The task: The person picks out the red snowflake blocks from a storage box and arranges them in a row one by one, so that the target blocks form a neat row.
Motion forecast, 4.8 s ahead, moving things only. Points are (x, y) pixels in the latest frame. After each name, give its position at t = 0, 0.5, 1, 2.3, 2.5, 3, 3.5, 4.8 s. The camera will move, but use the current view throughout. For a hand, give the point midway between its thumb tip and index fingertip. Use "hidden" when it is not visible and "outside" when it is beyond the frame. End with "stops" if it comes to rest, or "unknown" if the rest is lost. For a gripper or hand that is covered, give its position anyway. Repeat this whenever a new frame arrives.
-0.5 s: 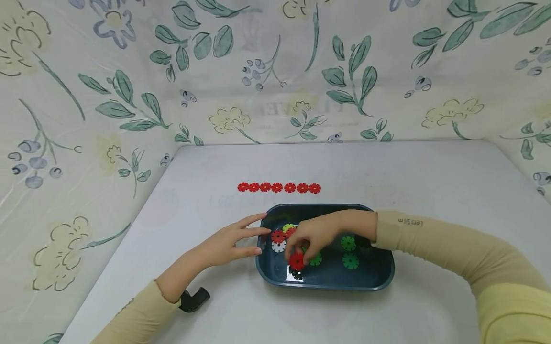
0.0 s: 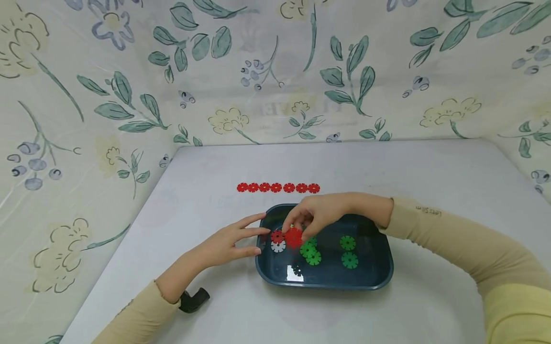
red snowflake block: (294, 237) (308, 191) (325, 177) (327, 188) stops
right hand: (288, 237) (304, 193) (319, 178) (322, 189) (322, 190) (322, 190) (322, 187) (293, 223)

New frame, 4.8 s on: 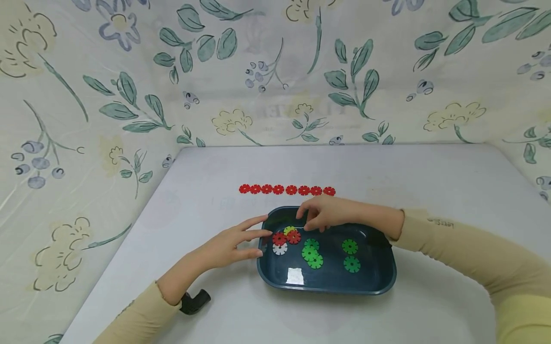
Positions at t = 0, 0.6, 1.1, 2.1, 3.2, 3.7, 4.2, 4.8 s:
red snowflake block: (294, 237) (293, 237) (296, 243) (300, 236) (333, 176) (342, 178) (343, 187) (343, 190)
right hand: (296, 225) (287, 239) (288, 245) (290, 239) (325, 180) (334, 179) (335, 188) (336, 191)

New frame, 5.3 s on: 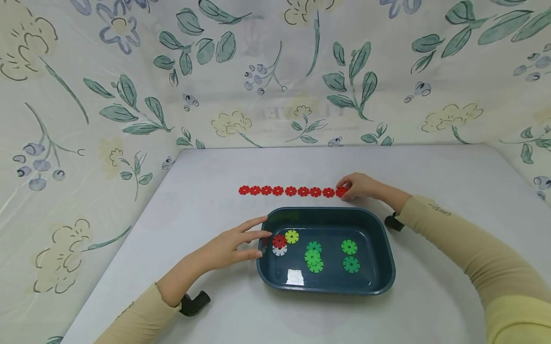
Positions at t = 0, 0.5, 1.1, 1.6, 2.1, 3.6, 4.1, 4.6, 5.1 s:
red snowflake block: (279, 241) (279, 241) (279, 241) (279, 241) (279, 241) (279, 244) (278, 243) (287, 229) (306, 212)
right hand: (334, 193) (335, 194) (331, 184) (315, 188) (290, 223) (273, 247) (272, 244) (282, 228) (302, 210)

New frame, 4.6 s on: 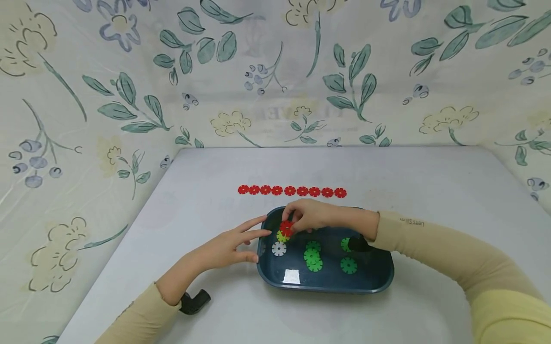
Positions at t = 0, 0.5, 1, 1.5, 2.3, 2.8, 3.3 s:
red snowflake block: (287, 228) (306, 211) (328, 189) (350, 179) (355, 188) (353, 193) (353, 192)
right hand: (282, 228) (302, 210) (324, 188) (346, 178) (351, 187) (350, 192) (348, 194)

